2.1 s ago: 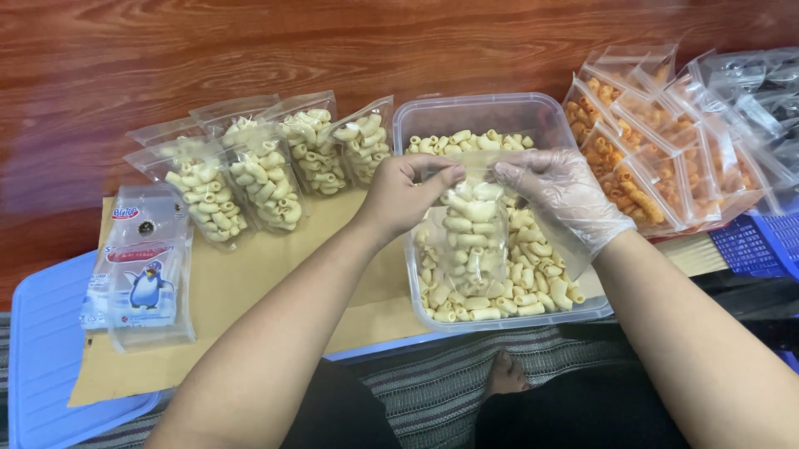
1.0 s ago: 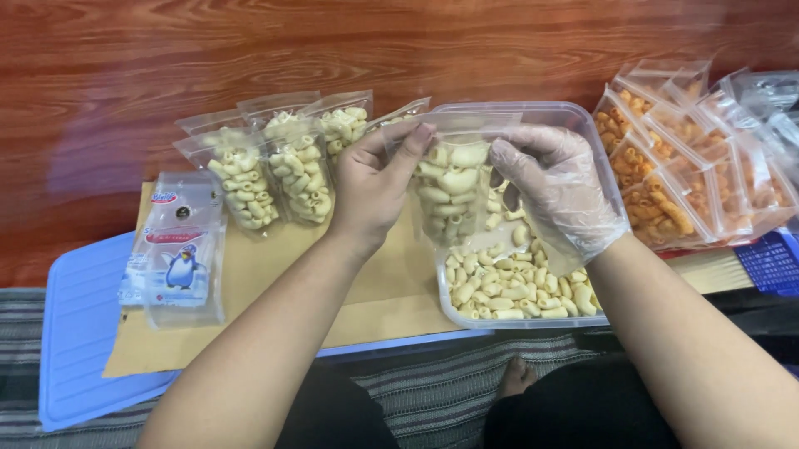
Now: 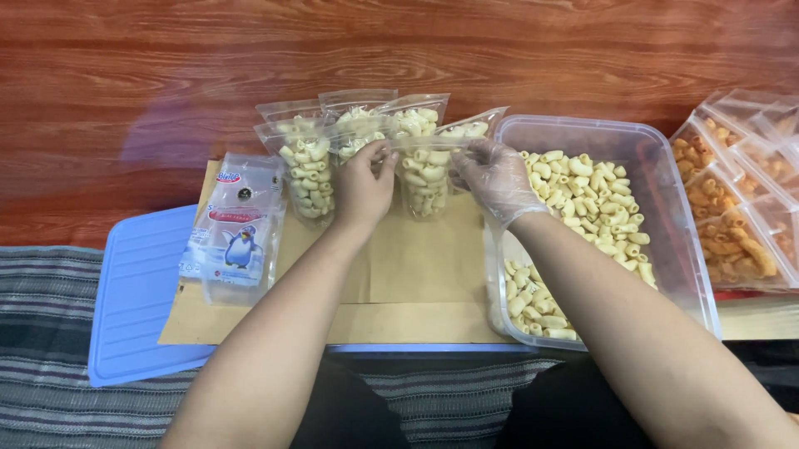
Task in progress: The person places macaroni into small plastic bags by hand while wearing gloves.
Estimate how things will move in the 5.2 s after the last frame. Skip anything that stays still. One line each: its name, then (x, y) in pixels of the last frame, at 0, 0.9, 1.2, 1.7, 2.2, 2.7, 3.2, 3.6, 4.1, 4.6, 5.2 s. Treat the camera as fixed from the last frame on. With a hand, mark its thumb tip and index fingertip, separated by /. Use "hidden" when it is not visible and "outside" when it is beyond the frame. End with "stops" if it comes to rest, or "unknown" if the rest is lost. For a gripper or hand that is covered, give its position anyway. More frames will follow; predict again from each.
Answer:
left hand: (393, 157)/(386, 145) (397, 163)/(385, 151) (407, 169)/(378, 162) (430, 207)/(432, 177) (430, 203)/(430, 190) (446, 218)/(445, 216) (295, 237)/(257, 212) (284, 241)/(227, 212) (286, 244)/(226, 205) (279, 246)/(220, 199) (239, 213)/(238, 199)
right hand: (455, 156)/(462, 146) (454, 171)/(464, 141) (461, 169)/(478, 145) (449, 194)/(443, 160) (468, 180)/(461, 154) (471, 166)/(476, 147) (334, 235)/(332, 217) (295, 250)/(297, 226) (280, 253)/(289, 226) (263, 261)/(280, 228) (280, 255)/(289, 225)

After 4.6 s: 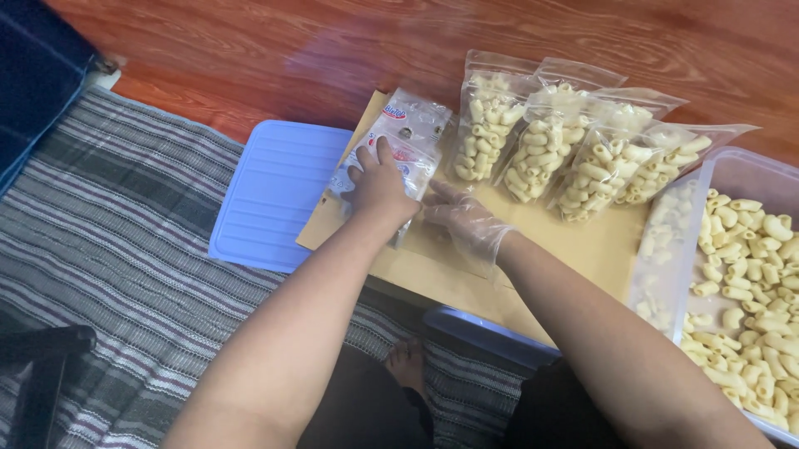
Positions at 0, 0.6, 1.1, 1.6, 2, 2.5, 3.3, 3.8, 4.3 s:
empty clear zip bag: (406, 185) (410, 179) (528, 170) (736, 320) outside outside outside outside outside
left hand: (418, 204)/(378, 141) (394, 161)/(396, 146) (497, 161)/(494, 155) (728, 230)/(706, 243) outside/(789, 275) outside outside outside outside
right hand: (407, 216)/(423, 187) (421, 214)/(431, 186) (554, 157)/(544, 161) (794, 285)/(771, 284) outside outside outside outside outside

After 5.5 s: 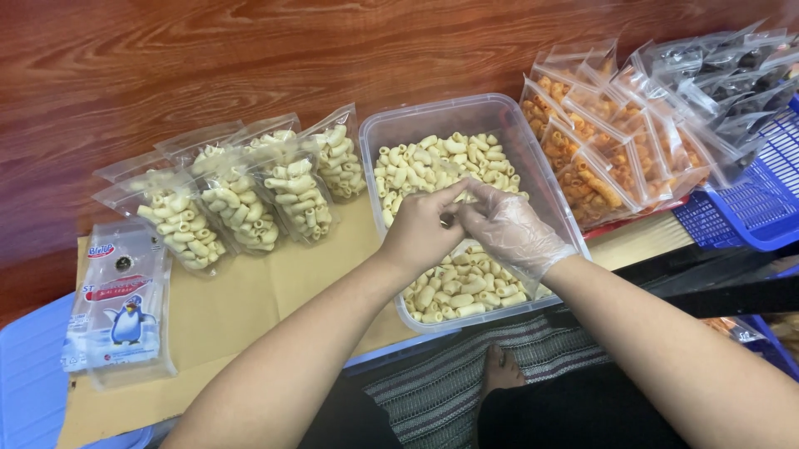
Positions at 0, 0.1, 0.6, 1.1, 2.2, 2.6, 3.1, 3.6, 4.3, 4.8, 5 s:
left hand: (458, 220)/(471, 182) (463, 222)/(471, 182) (460, 214)/(458, 199) (460, 225)/(452, 229) (457, 215)/(455, 229) (458, 216)/(455, 230) (455, 209)/(452, 228) (454, 215)/(455, 230) (454, 203)/(449, 227) (461, 220)/(453, 230) (460, 218)/(446, 231)
right hand: (462, 216)/(455, 184) (462, 220)/(452, 186) (472, 215)/(455, 195) (466, 215)/(453, 198) (458, 215)/(452, 197) (462, 216)/(455, 197) (460, 212)/(456, 191) (456, 219)/(455, 206) (457, 207)/(460, 197) (469, 214)/(461, 207) (471, 217)/(467, 205)

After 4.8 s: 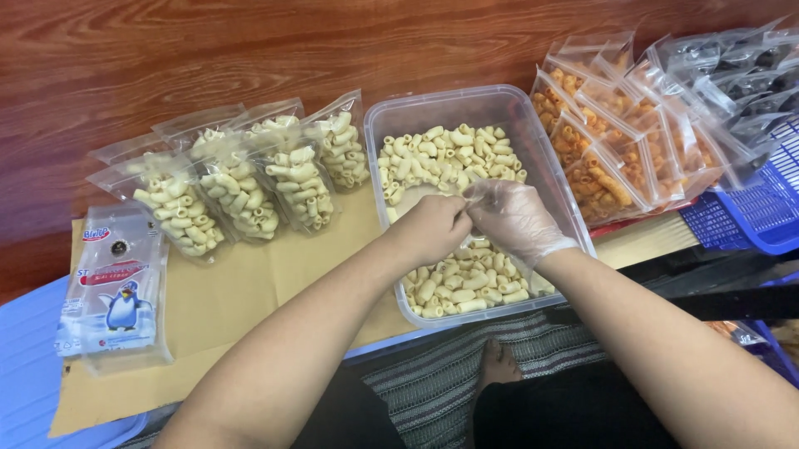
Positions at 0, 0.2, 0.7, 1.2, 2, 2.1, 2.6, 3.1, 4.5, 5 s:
empty clear zip bag: (463, 200) (465, 201) (469, 207) (471, 204) (466, 203) (465, 204) (460, 235) (463, 225) (454, 228) (463, 219)
left hand: (466, 215)/(456, 226) (464, 213)/(449, 226) (456, 208)/(445, 221) (457, 205)/(444, 213) (475, 227)/(475, 172) (471, 231)/(473, 174) (463, 253)/(494, 208) (469, 254)/(481, 187) (427, 236)/(466, 193) (455, 265)/(462, 166)
right hand: (473, 210)/(466, 202) (476, 213)/(471, 200) (486, 203)/(480, 193) (492, 195)/(482, 181) (494, 198)/(496, 174) (495, 198)/(485, 192) (497, 219)/(503, 216) (506, 245)/(464, 251) (484, 256)/(457, 255) (511, 251)/(465, 215)

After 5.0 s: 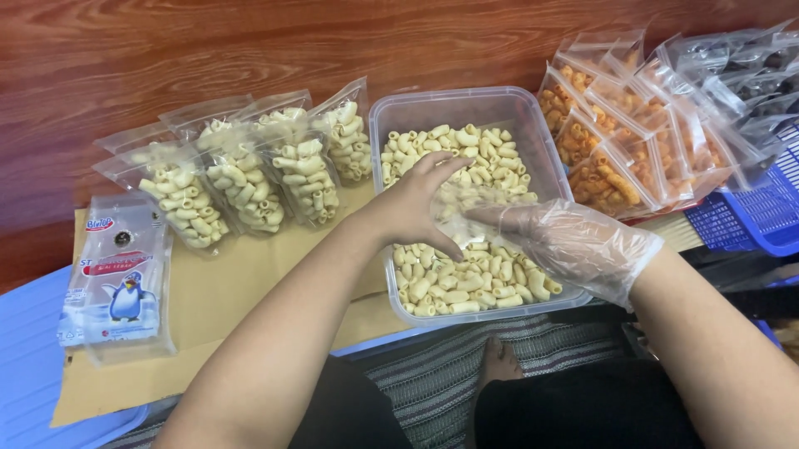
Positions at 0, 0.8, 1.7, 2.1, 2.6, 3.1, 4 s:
empty clear zip bag: (468, 215) (467, 191) (467, 176) (461, 155) (444, 181) (451, 190) (451, 194)
left hand: (459, 261)/(468, 162) (433, 170)/(431, 149) (422, 146)/(420, 144) (389, 109)/(427, 127) (412, 135)/(446, 155) (409, 132)/(425, 151) (403, 124)/(402, 146)
right hand: (516, 248)/(470, 211) (533, 226)/(477, 224) (521, 211)/(468, 194) (506, 211)/(466, 182) (477, 221)/(428, 200) (481, 224)/(426, 197) (507, 240)/(436, 210)

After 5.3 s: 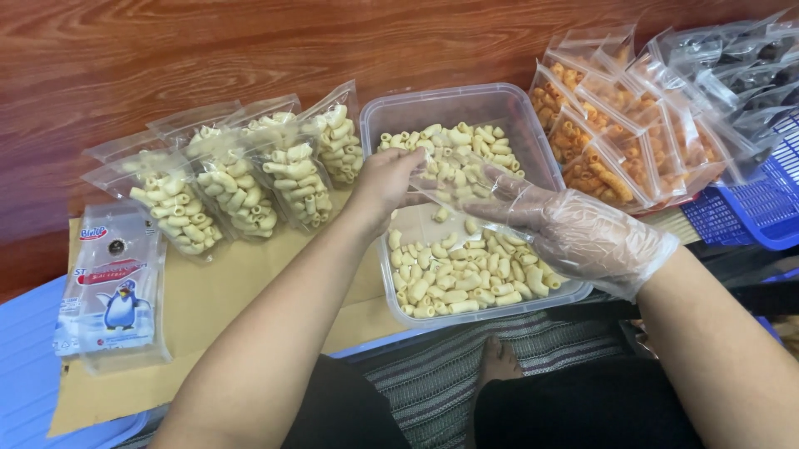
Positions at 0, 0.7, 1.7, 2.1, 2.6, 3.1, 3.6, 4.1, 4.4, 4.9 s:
empty clear zip bag: (458, 187) (457, 195) (450, 203) (452, 204) (450, 210) (448, 214) (447, 209) (452, 197) (451, 200) (453, 175)
left hand: (420, 153)/(426, 164) (421, 161)/(419, 170) (409, 159)/(415, 179) (416, 162)/(421, 178) (415, 163)/(415, 180) (416, 167)/(412, 186) (423, 161)/(421, 178) (426, 177)/(435, 164) (421, 176)/(435, 161) (404, 124)/(415, 127)
right hand: (540, 230)/(470, 208) (535, 240)/(467, 222) (538, 246)/(471, 234) (543, 253)/(471, 238) (545, 256)/(470, 242) (524, 251)/(470, 233) (525, 247)/(470, 226) (555, 245)/(480, 216) (537, 244)/(472, 219) (550, 231)/(477, 195)

